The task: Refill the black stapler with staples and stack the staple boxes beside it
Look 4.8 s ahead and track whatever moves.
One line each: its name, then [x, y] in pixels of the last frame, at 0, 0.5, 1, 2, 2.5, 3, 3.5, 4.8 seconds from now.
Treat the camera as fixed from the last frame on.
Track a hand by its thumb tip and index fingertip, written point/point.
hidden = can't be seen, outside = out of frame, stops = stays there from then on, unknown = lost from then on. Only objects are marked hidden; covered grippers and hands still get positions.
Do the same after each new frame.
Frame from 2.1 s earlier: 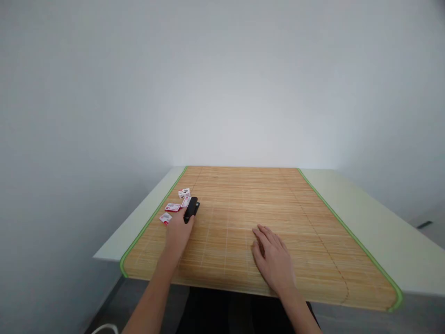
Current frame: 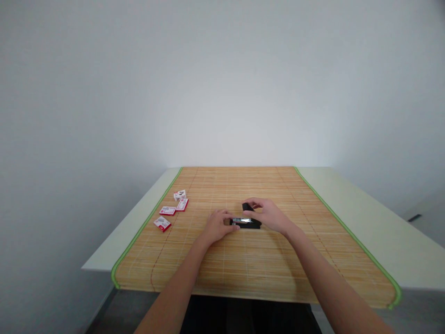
black stapler: [246, 221] [256, 220] stops
red and white staple box with sliding tray: [168, 211] [168, 211] [168, 211] [168, 211] [173, 213] [179, 215] [185, 218] [253, 254]
red and white staple box: [182, 204] [182, 204] [182, 204] [182, 204] [189, 206] stops
left hand: [239, 229]/[239, 220] [239, 227]/[238, 219] [241, 227]/[237, 218] [206, 218]/[207, 211] [186, 211]/[185, 205] [184, 213]/[181, 201] [188, 220]/[185, 208] [256, 266]/[252, 249]
right hand: [246, 212]/[243, 207] [287, 221]/[283, 214] [287, 222]/[284, 213] [286, 223]/[285, 210] [288, 221]/[286, 209] [288, 221]/[286, 209] [297, 218]/[299, 205] [281, 275]/[265, 261]

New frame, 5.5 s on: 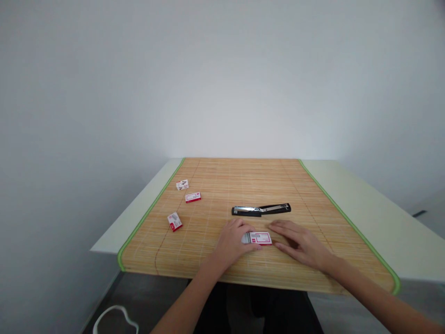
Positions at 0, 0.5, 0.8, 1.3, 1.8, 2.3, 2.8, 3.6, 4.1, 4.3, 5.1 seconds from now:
left hand: [264, 250]/[256, 234] [241, 246]/[241, 236] [246, 246]/[246, 235] [246, 247]/[247, 235] [246, 244]/[245, 240] [247, 242]/[247, 234] [245, 241]/[246, 235] [243, 242]/[246, 238] [245, 235]/[245, 234] [244, 238]/[244, 233] [244, 238]/[245, 234]
right hand: [280, 245]/[270, 229] [274, 247]/[266, 234] [270, 247]/[262, 234] stops

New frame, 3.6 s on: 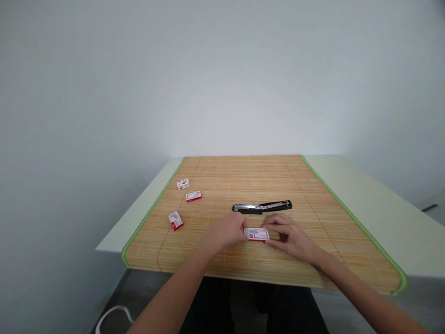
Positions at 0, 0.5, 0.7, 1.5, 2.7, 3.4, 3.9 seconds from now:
left hand: [244, 240]/[246, 236] [246, 233]/[246, 231] [245, 235]/[245, 231] [245, 236]/[246, 231] [241, 239]/[243, 232] [248, 229]/[242, 234] [245, 230]/[241, 234]
right hand: [268, 242]/[263, 230] [268, 243]/[261, 231] [268, 242]/[261, 229] [268, 242]/[261, 230] [271, 241]/[268, 233] [271, 242]/[268, 235] [273, 242]/[271, 234]

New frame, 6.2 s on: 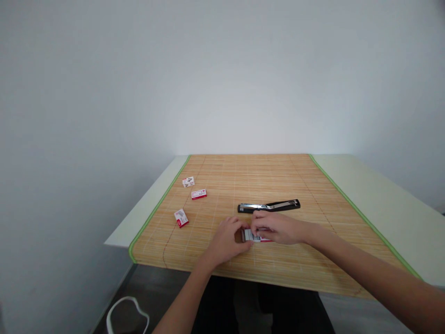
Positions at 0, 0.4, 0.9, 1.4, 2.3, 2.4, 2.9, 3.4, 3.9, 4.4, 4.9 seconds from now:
black stapler: [268, 207] [268, 207] [268, 207] [268, 207] [261, 208] [261, 208] [263, 208] [262, 209] [269, 211] [265, 209] [251, 208]
silver strip of staples: hidden hidden [254, 226] [256, 219] [248, 207] [247, 207] [246, 208] [246, 208] hidden hidden hidden
left hand: [252, 244]/[251, 232] [254, 240]/[251, 226] [250, 227]/[249, 229] [240, 215]/[242, 216] [247, 216]/[245, 206] stops
right hand: [261, 236]/[257, 239] [258, 229]/[257, 232] [257, 230]/[254, 225] [260, 223]/[258, 219] [248, 209]/[248, 206] [248, 209]/[248, 206] [255, 210]/[254, 209] [252, 212]/[251, 210] [300, 209]/[305, 195] [279, 202]/[275, 192] [251, 209]/[243, 204]

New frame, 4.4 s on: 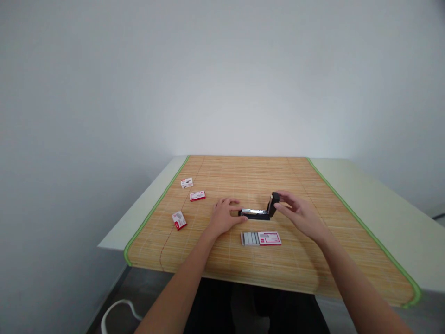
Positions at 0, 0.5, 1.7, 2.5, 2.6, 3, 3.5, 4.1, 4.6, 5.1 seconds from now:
black stapler: [264, 212] [251, 211] [255, 212] [255, 212] [255, 212] [256, 211] [291, 233] [290, 232] [291, 232] [286, 233]
red and white staple box with sliding tray: [262, 238] [262, 238] [263, 239] [264, 240] [263, 239] [261, 238] [255, 235] [261, 233] [276, 239] [274, 241]
left hand: [248, 219]/[244, 211] [248, 219]/[245, 211] [246, 245]/[248, 242] [256, 248]/[256, 247] [255, 247]/[255, 246] [250, 244]/[248, 239] [253, 245]/[250, 232] [259, 241]/[261, 231] [282, 254]/[277, 234] [281, 258]/[273, 235]
right hand: [278, 206]/[274, 195] [250, 213]/[242, 207] [273, 245]/[265, 234] [267, 246]/[259, 234] [266, 245]/[258, 233] [267, 222]/[265, 204] [289, 242]/[294, 219] [287, 243]/[300, 220] [295, 254]/[290, 231] [288, 254]/[286, 245]

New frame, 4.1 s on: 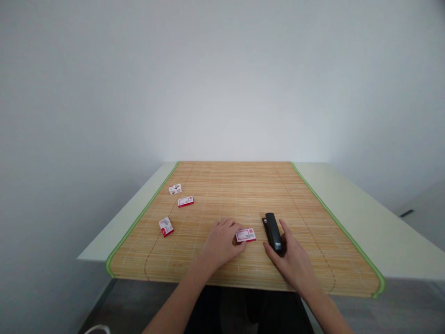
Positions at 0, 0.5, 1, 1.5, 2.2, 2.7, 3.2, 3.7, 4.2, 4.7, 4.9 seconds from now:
black stapler: [273, 232] [272, 232] [268, 234] [259, 235] stops
red and white staple box with sliding tray: [245, 235] [259, 239] [258, 242] [249, 241] [249, 241] hidden hidden hidden hidden hidden hidden
white staple box with red end: [166, 226] [166, 226] [166, 226] [166, 226] [236, 235] [250, 240] stops
red and white staple box: [186, 201] [186, 201] [186, 201] [186, 201] [186, 201] [186, 201] [186, 201] [186, 201] [186, 200] [202, 216] [206, 217]
left hand: [244, 242]/[246, 233] [264, 253]/[261, 235] [263, 258]/[257, 236] [212, 226]/[209, 212] [239, 250]/[236, 227] [254, 259]/[250, 232] [255, 259]/[252, 233] [256, 263]/[253, 234] [190, 208]/[188, 192] [206, 225]/[201, 211] [212, 227]/[209, 213]
right hand: [270, 243]/[282, 221] [277, 253]/[273, 231] [271, 254]/[269, 245] [276, 253]/[277, 222] [280, 244]/[277, 223] [270, 254]/[265, 239] [266, 255]/[262, 251] [266, 257]/[263, 252] [268, 257]/[267, 229] stops

